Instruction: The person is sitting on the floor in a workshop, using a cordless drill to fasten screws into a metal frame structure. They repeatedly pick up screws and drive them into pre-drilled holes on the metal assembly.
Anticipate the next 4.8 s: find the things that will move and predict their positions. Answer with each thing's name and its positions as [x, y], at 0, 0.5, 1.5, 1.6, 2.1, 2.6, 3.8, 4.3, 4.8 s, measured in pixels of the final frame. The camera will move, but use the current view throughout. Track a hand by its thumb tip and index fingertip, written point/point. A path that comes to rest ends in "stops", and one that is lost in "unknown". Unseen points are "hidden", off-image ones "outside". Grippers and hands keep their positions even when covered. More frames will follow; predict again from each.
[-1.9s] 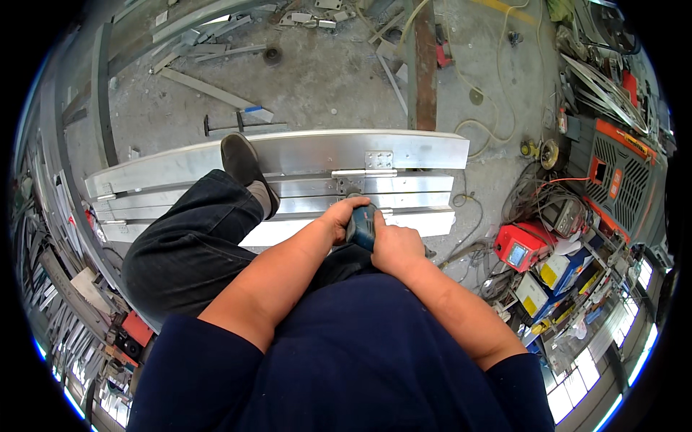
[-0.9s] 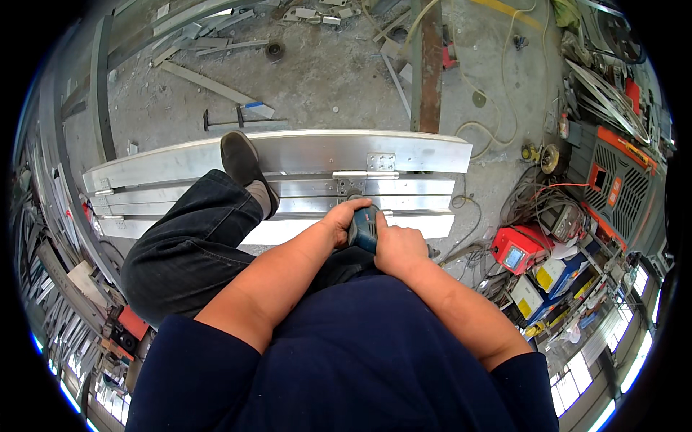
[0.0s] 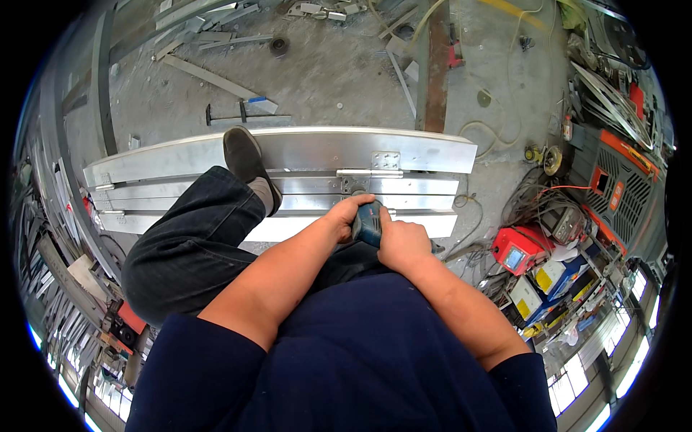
blue and grey electric drill: [369, 222] [367, 220] [384, 204] [385, 204] [373, 200] [367, 201] [366, 225] [454, 300] [475, 319]
left hand: [372, 195]/[376, 206] [375, 192]/[376, 204] [226, 199]/[221, 196] [231, 196]/[225, 193] [237, 180]/[232, 176] [238, 127]/[238, 130] [144, 193]/[154, 199] [378, 210]/[362, 197] [407, 252]/[408, 244]
right hand: [388, 245]/[387, 211] [389, 242]/[388, 212] [398, 230]/[402, 192] [401, 229]/[404, 192] [386, 222]/[391, 198] [381, 218]/[381, 203] [380, 249]/[381, 224] [450, 331]/[458, 306] [473, 352]/[471, 324]

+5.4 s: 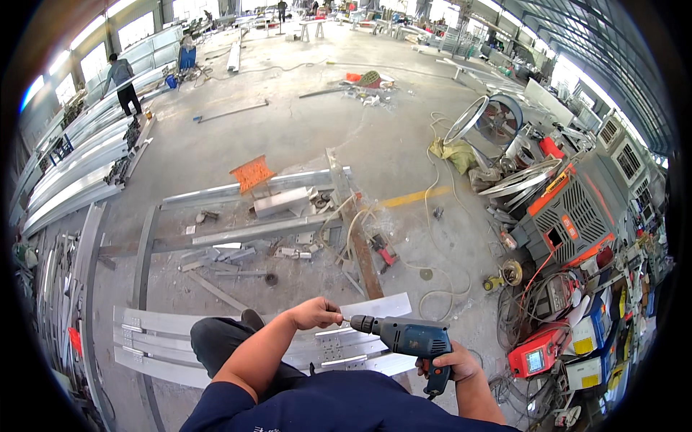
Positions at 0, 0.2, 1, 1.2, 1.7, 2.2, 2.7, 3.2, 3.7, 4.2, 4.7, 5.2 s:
blue and grey electric drill: [411, 338] [413, 339] [416, 334] [416, 333] [415, 333] [414, 333] [409, 334] [355, 359] [363, 363] [374, 367] stops
small metal screw: [345, 321] [347, 319] [337, 309] [345, 310] [349, 311] [348, 310] [347, 315] hidden hidden hidden hidden hidden
left hand: [343, 318]/[340, 325] [343, 319]/[341, 322] [338, 303]/[341, 310] [340, 305]/[345, 309] [345, 306]/[349, 311] [345, 305]/[346, 311] [345, 306]/[344, 314] [333, 350]/[335, 351] [327, 346]/[329, 350] [334, 352]/[334, 344] [331, 352]/[329, 352] [306, 351]/[302, 352]
right hand: [438, 364]/[421, 350] [441, 364]/[423, 351] [439, 360]/[426, 347] [438, 359]/[425, 346] [437, 358]/[424, 346] [437, 360]/[424, 346] [422, 362]/[417, 346] [368, 379]/[372, 358] [373, 380]/[378, 360] [383, 383]/[388, 364] [385, 385]/[390, 367] [385, 386]/[391, 369]

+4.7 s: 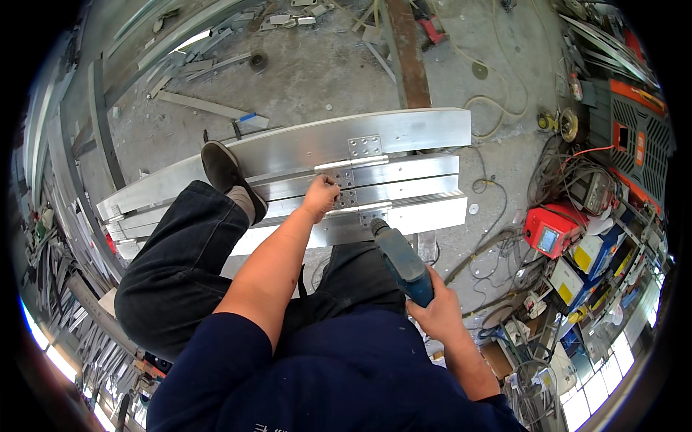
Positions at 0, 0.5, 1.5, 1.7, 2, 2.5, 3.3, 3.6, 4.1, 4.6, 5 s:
blue and grey electric drill: [404, 265] [403, 262] [421, 253] [421, 252] [419, 251] [373, 238] [365, 224] [365, 225] [358, 226] [359, 226] [362, 222]
left hand: [340, 188]/[337, 183] [304, 186]/[299, 185] [356, 175]/[358, 184] [358, 173]/[359, 182] [360, 175]/[358, 185] [351, 184]/[355, 190] [352, 177]/[356, 182] [352, 177]/[356, 183] [356, 182]/[350, 214] [364, 194]/[368, 208] [365, 190]/[371, 205]
right hand: [410, 301]/[425, 264] [410, 300]/[424, 265] [424, 302]/[432, 273] [424, 301]/[432, 273] [424, 299]/[433, 267] [388, 282]/[400, 236] [378, 268]/[389, 220] [378, 268]/[389, 220] [372, 261]/[384, 217] [377, 259]/[384, 212] [383, 251]/[384, 205]

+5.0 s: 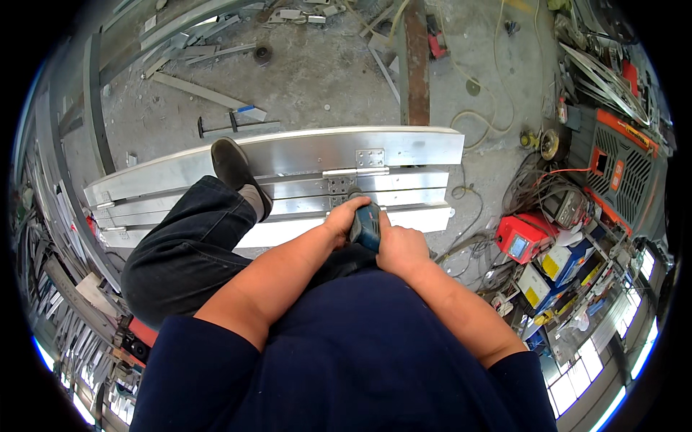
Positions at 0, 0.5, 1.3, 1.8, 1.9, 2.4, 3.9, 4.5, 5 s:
blue and grey electric drill: [365, 226] [366, 228] [367, 225] [367, 225] [367, 224] [367, 223] [442, 263] [467, 326] [464, 327]
left hand: [369, 198]/[372, 210] [367, 199]/[371, 210] [367, 197]/[371, 208] [367, 196]/[372, 207] [367, 196]/[372, 207] [366, 195]/[372, 207] [370, 188]/[359, 200] [388, 280]/[379, 268] [390, 273]/[376, 271]
right hand: [384, 253]/[387, 214] [384, 253]/[386, 216] [386, 249]/[386, 212] [387, 248]/[386, 211] [388, 248]/[386, 211] [390, 242]/[386, 211] [448, 305]/[443, 277] [471, 357]/[463, 332] [464, 361]/[460, 331]

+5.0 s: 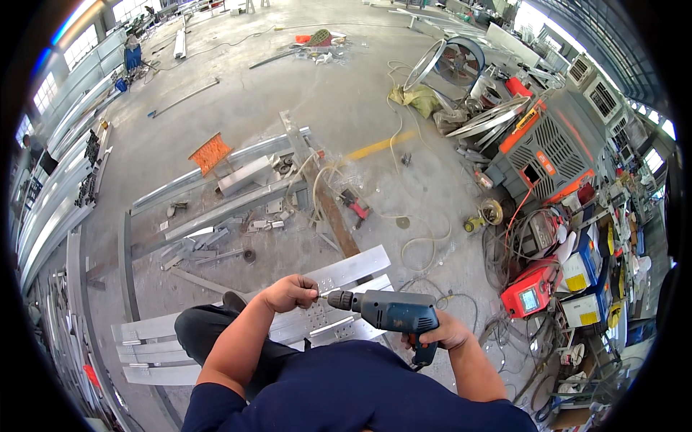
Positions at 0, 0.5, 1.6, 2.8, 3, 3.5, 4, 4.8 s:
blue and grey electric drill: [395, 312] [399, 298] [386, 298] [388, 290] [382, 296] [356, 303] [346, 298] [346, 292]
small metal screw: hidden [302, 283] [313, 274] [330, 269] [341, 282] hidden hidden hidden
left hand: [317, 293]/[313, 300] [301, 277]/[304, 273] [310, 266]/[314, 276] [328, 261]/[326, 271] [339, 276]/[340, 282] [345, 298]/[350, 299] [340, 294]/[343, 296] [339, 296]/[343, 296]
right hand: [425, 342]/[406, 325] [423, 331]/[409, 316] [411, 331]/[399, 315] [410, 322]/[401, 309] [394, 323]/[392, 312] [373, 322]/[372, 300] [365, 315]/[361, 292] [363, 305]/[361, 287]

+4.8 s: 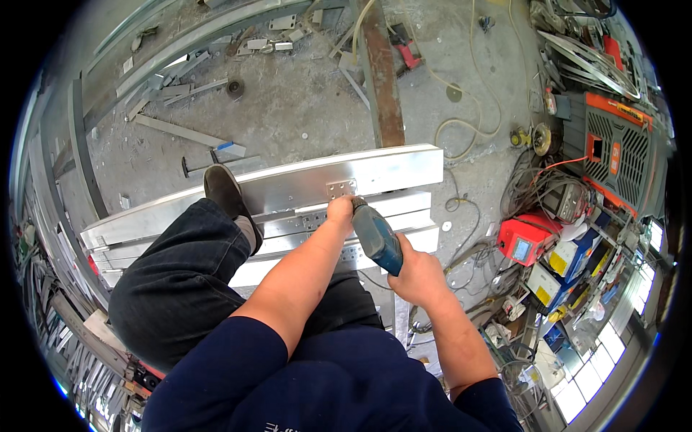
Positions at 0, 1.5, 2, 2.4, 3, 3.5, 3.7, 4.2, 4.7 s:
left hand: [353, 194]/[360, 196] [368, 202]/[375, 214] [370, 202]/[378, 214] stops
right hand: [396, 272]/[401, 236] [403, 258]/[397, 223] [404, 260]/[398, 220] [408, 257]/[400, 220] [408, 257]/[399, 218] [409, 253]/[398, 217] stops

